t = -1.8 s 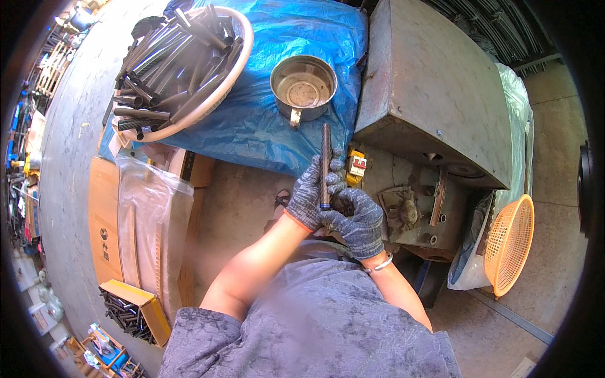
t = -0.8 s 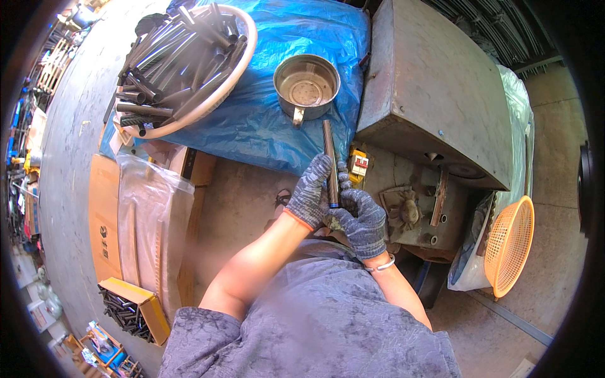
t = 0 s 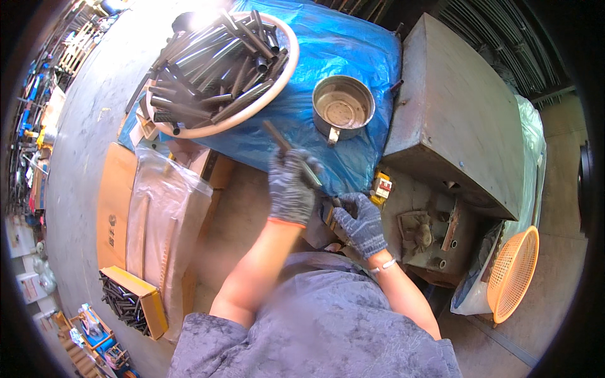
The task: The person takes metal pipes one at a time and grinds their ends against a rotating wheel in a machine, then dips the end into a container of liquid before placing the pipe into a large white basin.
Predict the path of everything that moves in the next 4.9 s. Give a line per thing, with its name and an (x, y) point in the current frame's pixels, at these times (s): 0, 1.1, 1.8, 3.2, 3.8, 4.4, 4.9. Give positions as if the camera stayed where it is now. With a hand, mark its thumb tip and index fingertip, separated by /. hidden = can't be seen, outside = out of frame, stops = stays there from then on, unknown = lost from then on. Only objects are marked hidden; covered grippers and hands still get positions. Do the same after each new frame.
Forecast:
dark metal pipe: (292, 154) (432, 240) (445, 217) stops
left hand: (297, 150)/(292, 148) (433, 227)/(434, 210) (444, 226)/(440, 212) (444, 227)/(439, 219) (444, 231)/(439, 217) (446, 232)/(441, 219) (442, 230)/(442, 219)
right hand: (337, 211)/(341, 201) (429, 258)/(435, 248) (439, 243)/(447, 233) (437, 239)/(446, 229) (434, 240)/(439, 234) stops

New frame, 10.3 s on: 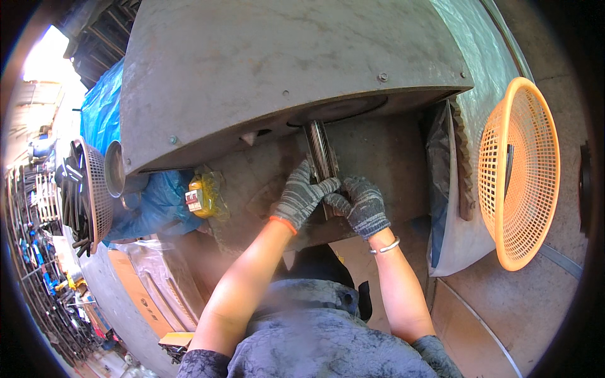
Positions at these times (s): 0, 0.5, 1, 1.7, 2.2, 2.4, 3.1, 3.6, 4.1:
dark metal pipe: (321, 157) (320, 156) (321, 157) (322, 158) (310, 202) (304, 200) (276, 171) (277, 172) (231, 194)
left hand: (337, 180)/(331, 164) (334, 179)/(330, 163) (333, 180)/(330, 161) (325, 174)/(310, 153) (310, 204)/(314, 182) (303, 203)/(307, 184) (269, 164)/(279, 160) (271, 158)/(280, 157) (227, 205)/(239, 187)
right hand: (327, 197)/(339, 188) (325, 199)/(339, 191) (322, 199)/(340, 194) (330, 195)/(344, 177) (311, 238)/(325, 226) (306, 234)/(314, 223) (280, 206)/(287, 184) (278, 206)/(285, 180) (249, 217)/(259, 202)

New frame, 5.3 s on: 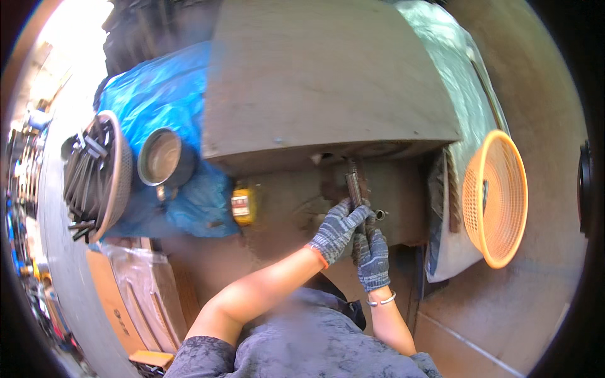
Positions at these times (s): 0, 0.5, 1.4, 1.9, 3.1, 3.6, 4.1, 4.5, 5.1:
dark metal pipe: (357, 201) (384, 180) (380, 177) (386, 213) (410, 221) (495, 222) stops
dark metal pipe: hidden hidden hidden hidden hidden hidden hidden (92, 142) (143, 154)
left hand: (366, 207)/(368, 204) (382, 179)/(384, 182) (378, 171)/(379, 174) (385, 198)/(384, 185) (365, 210)/(361, 189) (170, 202)/(162, 187) (114, 145)/(113, 141) (100, 145)/(98, 139) (148, 151)/(143, 135)
right hand: (359, 236)/(358, 229) (380, 203)/(384, 190) (374, 194)/(374, 184) (370, 241)/(377, 233) (404, 245)/(398, 243) (484, 217)/(481, 207) (433, 215)/(430, 208) (414, 217)/(410, 211) (396, 221)/(393, 215)

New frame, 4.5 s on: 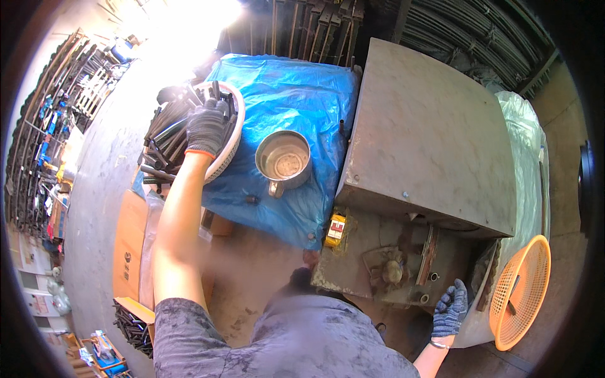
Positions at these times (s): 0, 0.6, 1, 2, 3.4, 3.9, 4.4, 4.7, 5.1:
dark metal pipe: (210, 106) (266, 146) (264, 126) (254, 139) (435, 260) (422, 246) stops
left hand: (217, 113)/(217, 107) (273, 145)/(274, 129) (255, 114)/(251, 94) (276, 147)/(275, 140) (429, 285)/(442, 273) (425, 261)/(418, 247) (427, 266)/(424, 249) stops
right hand: (459, 285)/(457, 280) (447, 284)/(445, 279) (442, 289)/(441, 283) (432, 300)/(432, 296) (421, 293)/(427, 287) (417, 274)/(429, 268) (414, 273)/(421, 269) stops

